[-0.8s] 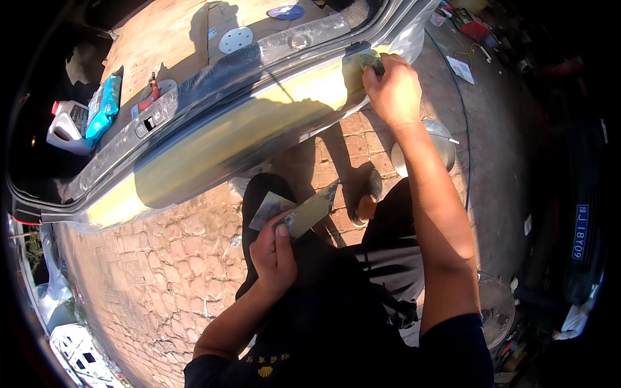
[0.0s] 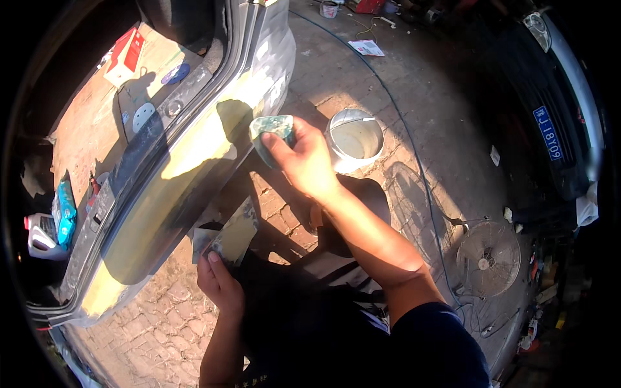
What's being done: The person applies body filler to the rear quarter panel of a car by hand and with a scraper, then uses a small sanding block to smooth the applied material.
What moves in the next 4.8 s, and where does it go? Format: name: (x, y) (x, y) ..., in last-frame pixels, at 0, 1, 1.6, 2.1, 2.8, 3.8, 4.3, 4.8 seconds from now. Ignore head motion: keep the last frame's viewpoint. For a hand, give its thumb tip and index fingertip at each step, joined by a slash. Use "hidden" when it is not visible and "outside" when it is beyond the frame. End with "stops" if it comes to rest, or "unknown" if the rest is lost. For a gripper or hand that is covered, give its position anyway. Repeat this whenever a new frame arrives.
small green filler spreader: (271, 136) (286, 207) (281, 86) (249, 87) (269, 63) (265, 85) (280, 67) (278, 48)
filler-coated metal scrapers: (229, 238) (255, 221) (241, 230) (242, 228) (245, 232) stops
left hand: (212, 252)/(220, 239) (246, 234)/(248, 218) (228, 245)/(230, 232) (230, 243)/(233, 230) (233, 247)/(238, 237) stops
right hand: (268, 138)/(267, 135) (290, 215)/(284, 204) (279, 91)/(282, 84) (253, 87)/(254, 77) (265, 71)/(269, 63) (253, 78)/(267, 76) (275, 70)/(278, 61) (273, 51)/(277, 44)

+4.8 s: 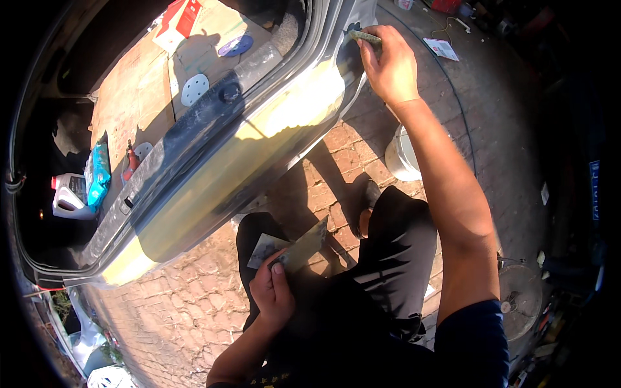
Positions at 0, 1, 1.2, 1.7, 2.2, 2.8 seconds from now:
small green filler spreader: (367, 39) (339, 58) (364, 18) (363, 18) (367, 17) (354, 50)
right hand: (361, 42)/(367, 34) (346, 59)/(349, 50) (363, 29)/(369, 22) (361, 30)/(367, 21) (365, 24)/(369, 18) (353, 44)/(361, 34)

